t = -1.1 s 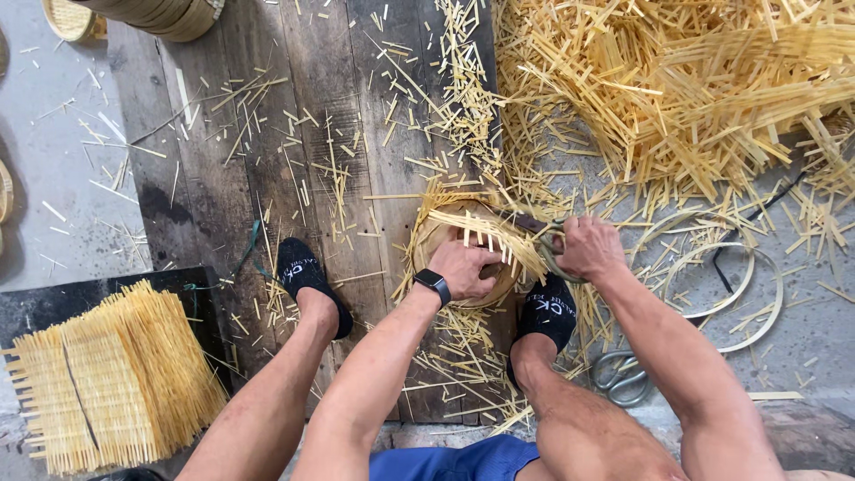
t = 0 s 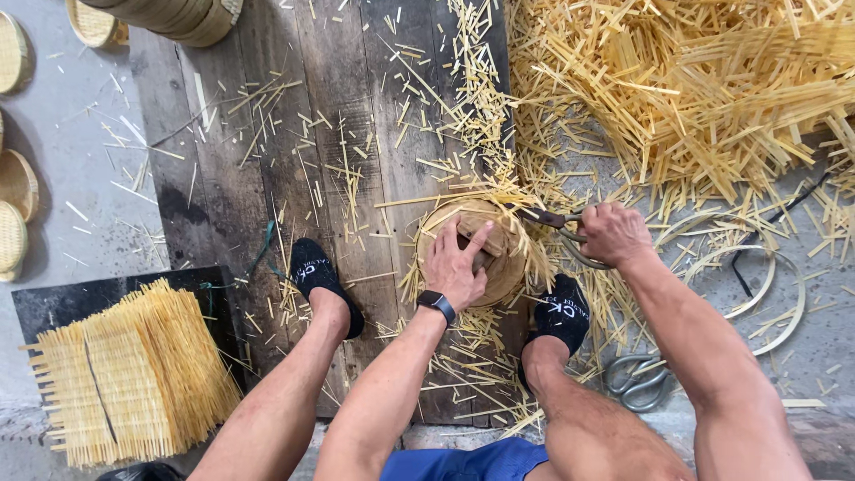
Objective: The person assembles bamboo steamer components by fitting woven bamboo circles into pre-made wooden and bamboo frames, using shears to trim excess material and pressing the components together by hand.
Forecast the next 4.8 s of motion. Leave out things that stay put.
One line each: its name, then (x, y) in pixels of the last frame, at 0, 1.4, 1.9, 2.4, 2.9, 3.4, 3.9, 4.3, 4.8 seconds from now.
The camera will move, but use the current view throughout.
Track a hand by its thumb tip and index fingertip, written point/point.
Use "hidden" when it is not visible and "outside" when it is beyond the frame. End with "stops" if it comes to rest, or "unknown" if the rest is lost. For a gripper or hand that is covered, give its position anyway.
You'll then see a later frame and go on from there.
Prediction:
large metal shears: (561, 224) (601, 288) (640, 186) (594, 198) stops
round wooden mold with block handle: (470, 251) (469, 235) (490, 256) (490, 256) (490, 256) (492, 264) (499, 243) (503, 236) (500, 228)
round woven bamboo tray: (472, 254) (470, 237) (494, 255) (499, 268) (494, 269) (495, 274) (501, 253) (504, 247) (501, 239)
woven bamboo offcut strip: (524, 238) (560, 185) (613, 101) (561, 46) stops
left hand: (477, 270)/(487, 218) (483, 250)/(477, 203) (485, 204)/(472, 180) (504, 203)/(498, 200) (463, 211)/(455, 215) (451, 233)/(444, 229) (467, 271)/(471, 266) (476, 270)/(478, 267) (483, 265)/(484, 261)
right hand: (577, 228)/(591, 223) (602, 298)/(622, 297) (640, 225)/(661, 214) (535, 241)/(542, 236) (543, 258)/(546, 256) (545, 251)/(551, 254) (552, 256)/(546, 262) (555, 255)/(548, 256) (543, 250)/(544, 250)

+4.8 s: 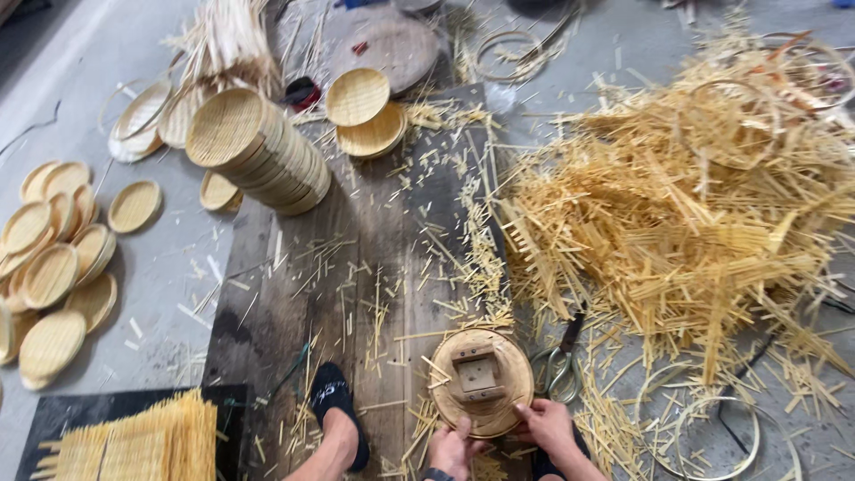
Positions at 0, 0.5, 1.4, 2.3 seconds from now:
round wooden mold with block handle: (481, 381) (496, 361) (503, 387) (534, 405)
round woven bamboo tray: (481, 385) (488, 356) (491, 376) (429, 370)
left hand: (464, 414)/(466, 411) (467, 396)/(456, 375) (488, 353)/(490, 350) (385, 379)/(382, 377)
right hand: (518, 402)/(519, 405) (505, 368)/(539, 359) (501, 393)/(522, 368) (566, 403)/(551, 388)

